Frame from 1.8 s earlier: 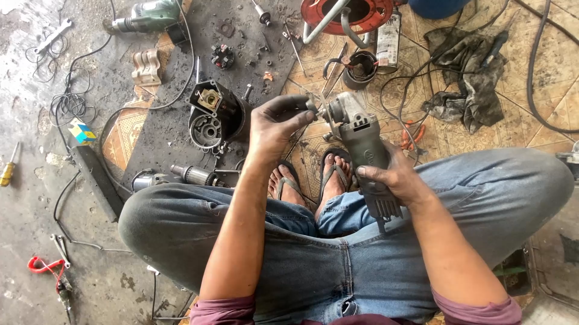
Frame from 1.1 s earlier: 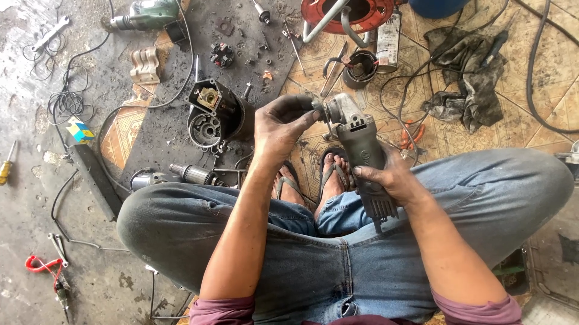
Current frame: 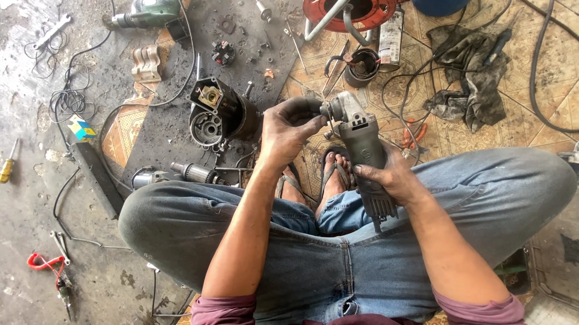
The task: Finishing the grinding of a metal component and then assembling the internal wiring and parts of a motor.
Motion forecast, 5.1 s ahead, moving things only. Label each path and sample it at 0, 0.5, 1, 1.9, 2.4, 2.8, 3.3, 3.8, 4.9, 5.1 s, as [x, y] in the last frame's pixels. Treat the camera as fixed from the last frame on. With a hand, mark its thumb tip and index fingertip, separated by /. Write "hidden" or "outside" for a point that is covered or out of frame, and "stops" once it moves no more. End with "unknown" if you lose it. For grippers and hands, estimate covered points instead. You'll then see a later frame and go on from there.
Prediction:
left hand: [329, 119]/[318, 103] [328, 121]/[316, 106] [330, 121]/[318, 106] [328, 120]/[316, 104] [328, 121]/[316, 105] [328, 122]/[316, 106] [317, 118]/[312, 105] [320, 121]/[314, 107] stops

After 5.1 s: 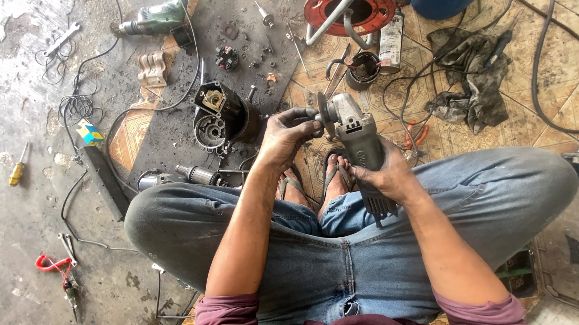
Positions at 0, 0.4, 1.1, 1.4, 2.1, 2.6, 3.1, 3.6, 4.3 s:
left hand: [318, 126]/[313, 114] [318, 126]/[312, 114] [318, 124]/[312, 114] [317, 124]/[311, 114] [318, 124]/[312, 112] [327, 126]/[316, 111] [325, 126]/[313, 113] [324, 123]/[314, 107] [321, 115]/[317, 102]

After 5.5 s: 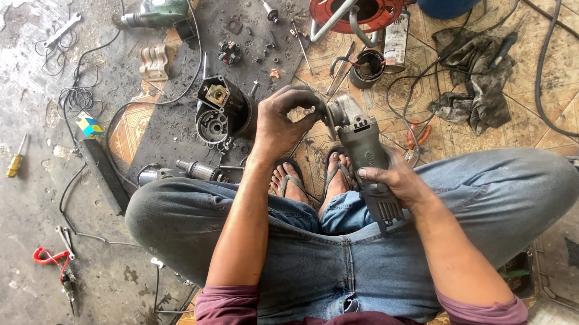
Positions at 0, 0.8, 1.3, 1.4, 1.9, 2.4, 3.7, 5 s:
left hand: [324, 112]/[319, 103] [328, 115]/[321, 104] [328, 116]/[323, 105] [328, 116]/[323, 106] [329, 118]/[326, 107] stops

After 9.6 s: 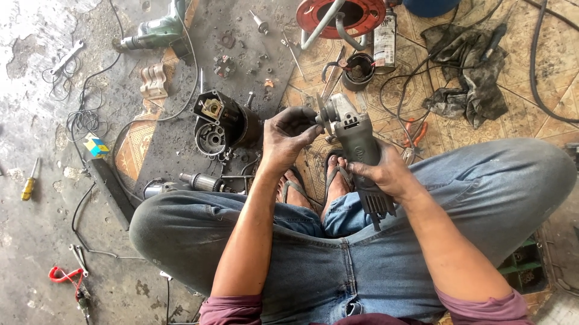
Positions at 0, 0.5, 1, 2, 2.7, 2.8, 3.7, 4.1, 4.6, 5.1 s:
grey angle grinder: [358, 150] [357, 152] [358, 151] [360, 150] [378, 139] [391, 130] [456, 71] [486, 85] [506, 75] outside
small round metal component: [319, 120] [317, 119] [319, 122] [317, 120] [311, 143] [307, 147] [372, 187] [403, 197] hidden hidden
left hand: [323, 130]/[314, 115] [322, 128]/[312, 114] [324, 131]/[314, 115] [321, 129]/[312, 113] [308, 151]/[305, 126] [298, 155]/[302, 130] [374, 165]/[384, 166] [408, 171]/[411, 163] [401, 183]/[423, 174] [118, 139]/[119, 101]
right hand: [344, 169]/[350, 154] [342, 171]/[347, 153] [346, 170]/[351, 153] [346, 168]/[352, 155] [356, 148]/[365, 141] [367, 141]/[376, 135] [434, 83]/[438, 66] [461, 94]/[474, 73] [498, 72]/[514, 52] outside

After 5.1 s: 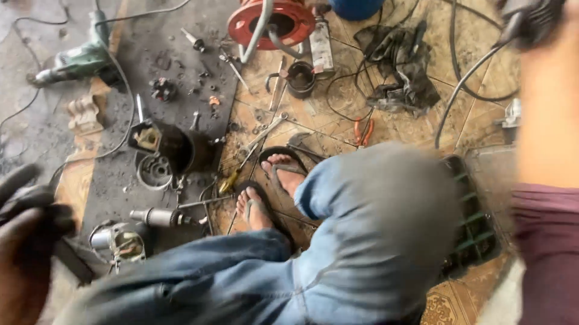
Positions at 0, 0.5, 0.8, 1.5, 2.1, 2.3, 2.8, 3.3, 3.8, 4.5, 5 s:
grey angle grinder: [532, 18] [466, 95] [441, 107] [402, 127] [283, 130] stops
small round metal component: hidden hidden [121, 184] [133, 192] [181, 173] [199, 166] [202, 164] [204, 152] [207, 152] [192, 151] [185, 153]
black starter motor housing: [165, 152] [165, 152] [165, 152] [165, 152] [165, 152] [165, 152] [172, 169] [162, 165] [175, 173] [167, 169] [170, 170]
left hand: [35, 217]/[29, 173] [73, 204]/[68, 191] [128, 190]/[115, 179] [149, 189]/[141, 184] [180, 181]/[168, 164] [176, 187]/[126, 161] [196, 178]/[169, 144] [189, 166]/[148, 161] [186, 177]/[159, 153] [180, 171]/[143, 154] [189, 171]/[160, 164]
right hand: outside [444, 80]/[424, 83] [424, 79]/[421, 85] [396, 101]/[426, 97] [200, 181]/[190, 167] [206, 175]/[194, 154] [206, 169]/[200, 153] [202, 156]/[200, 141] [211, 151]/[197, 143] [192, 152]/[186, 146] [187, 153]/[182, 149]

